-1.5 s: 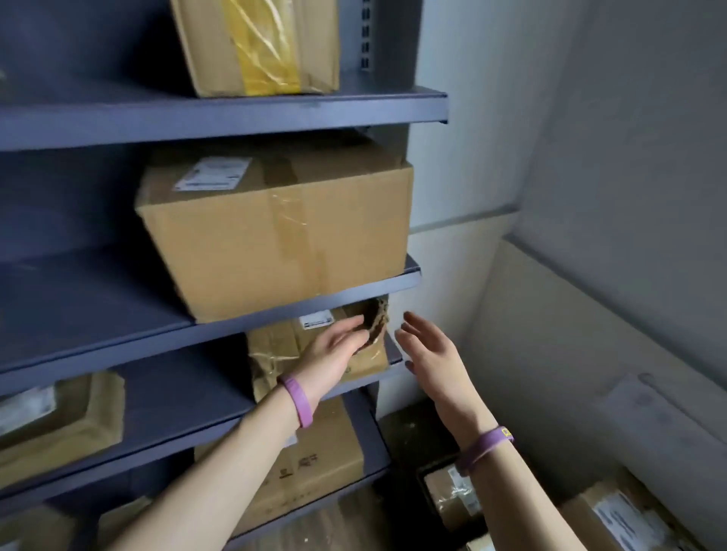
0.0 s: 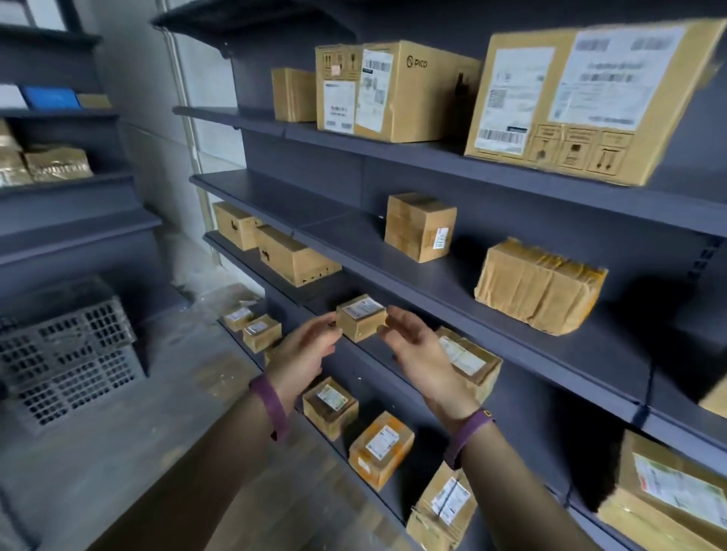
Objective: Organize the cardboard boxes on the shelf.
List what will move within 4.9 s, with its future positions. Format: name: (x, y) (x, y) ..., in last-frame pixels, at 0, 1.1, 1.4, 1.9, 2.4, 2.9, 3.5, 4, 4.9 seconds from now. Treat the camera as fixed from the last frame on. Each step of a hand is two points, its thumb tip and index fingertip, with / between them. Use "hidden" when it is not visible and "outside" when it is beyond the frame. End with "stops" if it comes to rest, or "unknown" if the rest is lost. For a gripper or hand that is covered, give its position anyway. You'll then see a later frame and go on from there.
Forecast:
small brown box with leaf logo: (420, 226) (420, 226) (417, 228) (405, 227) (417, 222) (414, 219) (398, 207) (392, 217) (388, 231)
left hand: (340, 326)/(340, 311) (375, 232)/(376, 221) (387, 243)/(388, 228) (374, 243)/(387, 221) (374, 234)/(384, 205) (375, 227)/(381, 203) (371, 191)/(378, 194) (371, 192)/(379, 200) (394, 197)/(402, 191)
right hand: (382, 326)/(387, 303) (414, 254)/(425, 247) (403, 258)/(421, 237) (385, 251)/(397, 227) (410, 255)/(428, 236) (413, 255)/(424, 232) (410, 206)/(420, 211) (412, 210)/(422, 205) (425, 215)/(439, 213)

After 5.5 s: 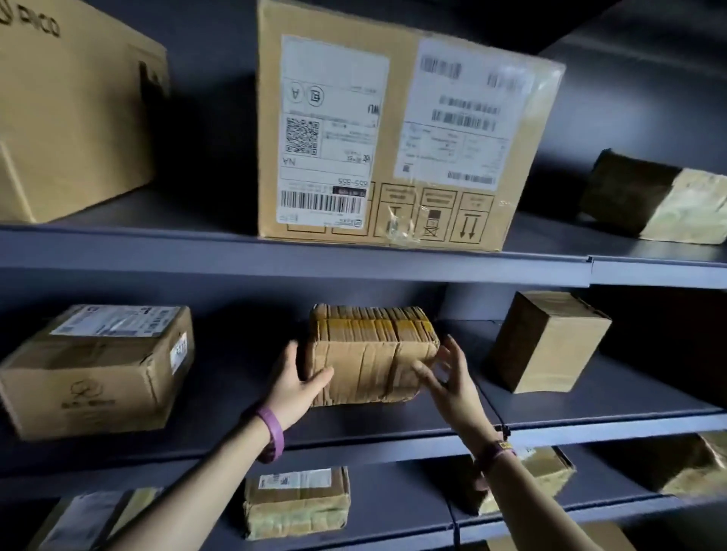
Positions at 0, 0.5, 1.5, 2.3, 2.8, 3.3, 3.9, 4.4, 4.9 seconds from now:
crumpled box with yellow tape: (373, 353) (354, 341) (387, 318) (370, 331) (359, 363) (349, 366) (329, 367) stops
left hand: (331, 371)/(300, 339) (323, 369)/(296, 353) (353, 370)/(334, 331) (295, 324)/(313, 312) (314, 333)/(316, 337) (306, 352)/(286, 341) (470, 337)/(470, 317) (541, 369)/(511, 346) (528, 366)/(518, 338)
right hand: (412, 360)/(439, 336) (400, 386)/(419, 341) (434, 328)/(427, 319) (438, 327)/(427, 313) (419, 335)/(401, 352) (411, 346)/(396, 347) (536, 329)/(526, 321) (580, 366)/(580, 354) (614, 394)/(601, 357)

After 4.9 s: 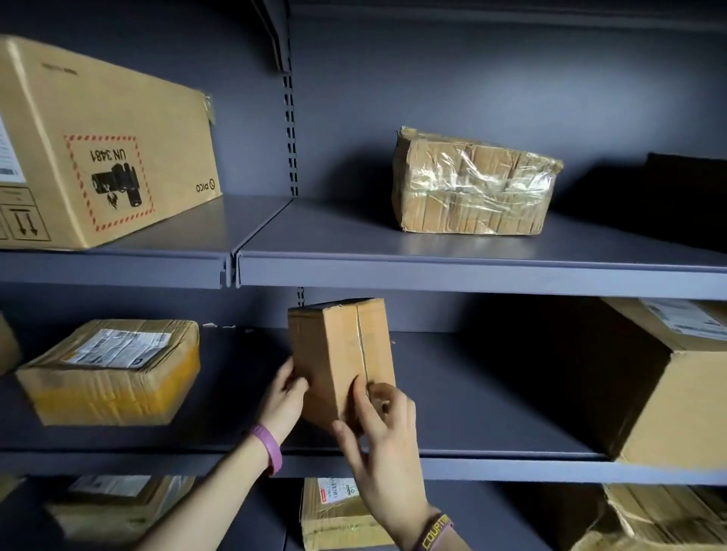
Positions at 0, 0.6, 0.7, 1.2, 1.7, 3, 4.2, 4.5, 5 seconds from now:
small plain oblong cardboard box: (342, 361) (360, 370) (357, 364) (353, 359) (352, 364) (348, 379) stops
large plain cardboard box: (653, 377) (653, 377) (653, 377) (653, 377) (653, 377) (653, 377) (653, 377) (659, 370) (689, 395)
left hand: (304, 381)/(306, 349) (357, 425)/(363, 370) (347, 417)/(351, 365) (310, 359)/(312, 341) (302, 341)/(314, 323) (322, 351)/(313, 345) (708, 366)/(638, 352) (705, 330)/(643, 334) outside
right hand: (338, 420)/(355, 375) (409, 382)/(387, 380) (404, 379)/(383, 382) (392, 365)/(381, 352) (397, 345)/(390, 327) (378, 349)/(376, 352) outside outside outside

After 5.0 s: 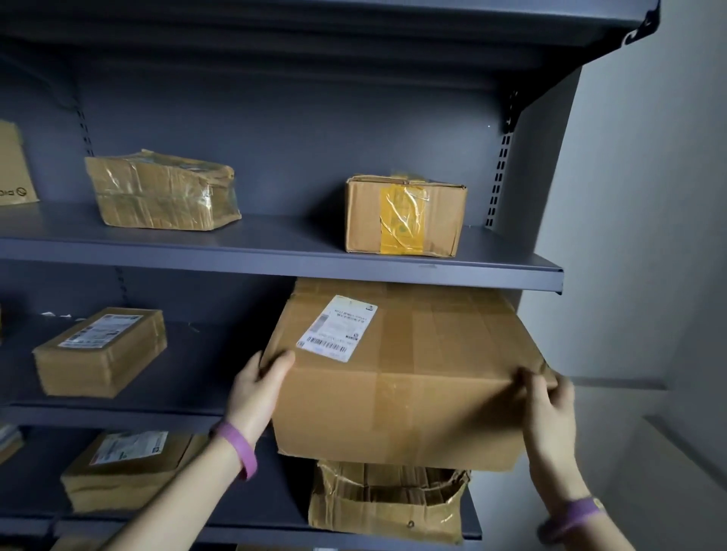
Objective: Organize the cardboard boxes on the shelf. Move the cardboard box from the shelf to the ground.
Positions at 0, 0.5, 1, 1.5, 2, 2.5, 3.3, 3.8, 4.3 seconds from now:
large plain cardboard box: (403, 375) (407, 379) (394, 362) (395, 356) (411, 351) (411, 351) hidden hidden hidden
left hand: (296, 352)/(295, 353) (284, 416)/(280, 399) (298, 316)/(298, 327) (305, 303)/(301, 318) (245, 318)/(248, 315) outside outside outside outside
right hand: (526, 366)/(530, 372) (547, 435)/(548, 422) (509, 329)/(511, 350) (496, 317)/(496, 330) (381, 332)/(393, 306) (47, 382)/(81, 350) outside outside outside

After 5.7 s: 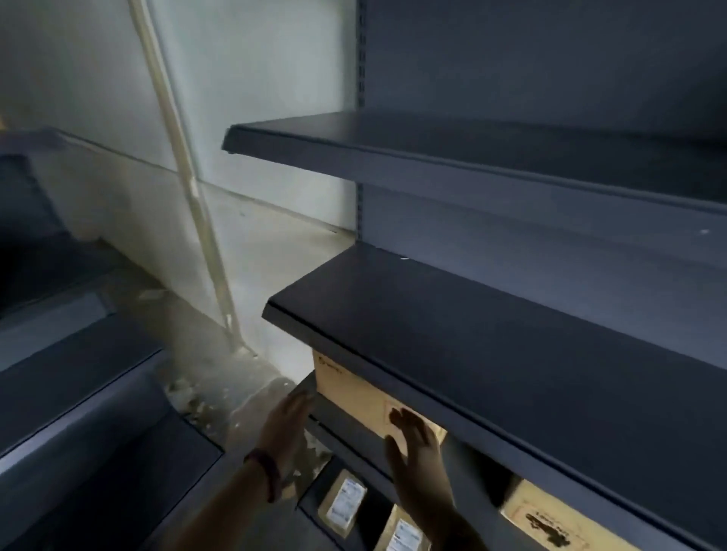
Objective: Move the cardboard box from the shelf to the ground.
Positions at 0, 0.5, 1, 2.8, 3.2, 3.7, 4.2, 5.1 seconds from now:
PICO cardboard box with shipping labels: (373, 403) (373, 403) (366, 418) outside outside (223, 538) (213, 545) outside

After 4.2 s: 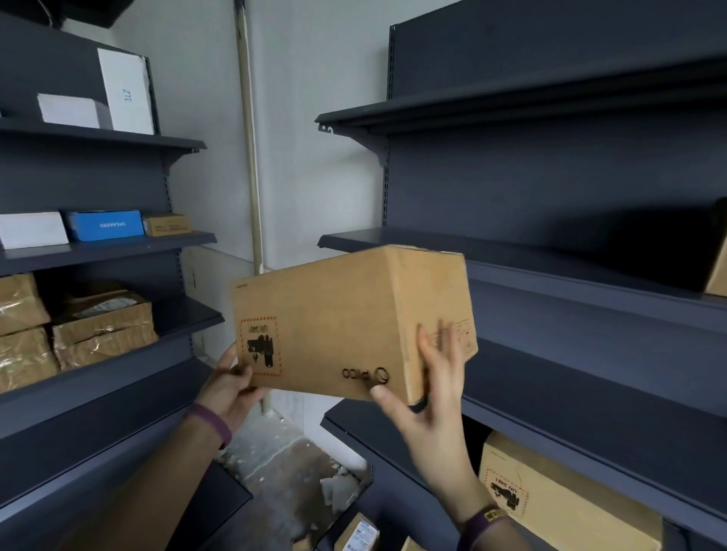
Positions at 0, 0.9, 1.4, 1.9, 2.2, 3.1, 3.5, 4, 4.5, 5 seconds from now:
PICO cardboard box with shipping labels: (354, 325) (350, 342) (357, 338) (417, 481) outside hidden hidden hidden hidden hidden
left hand: (255, 375)/(257, 339) (272, 355)/(279, 339) (287, 380)/(264, 370) (312, 507)/(312, 476) outside unknown
right hand: (374, 388)/(420, 324) (421, 356)/(403, 349) (423, 359)/(419, 341) (508, 536)/(493, 503) outside unknown

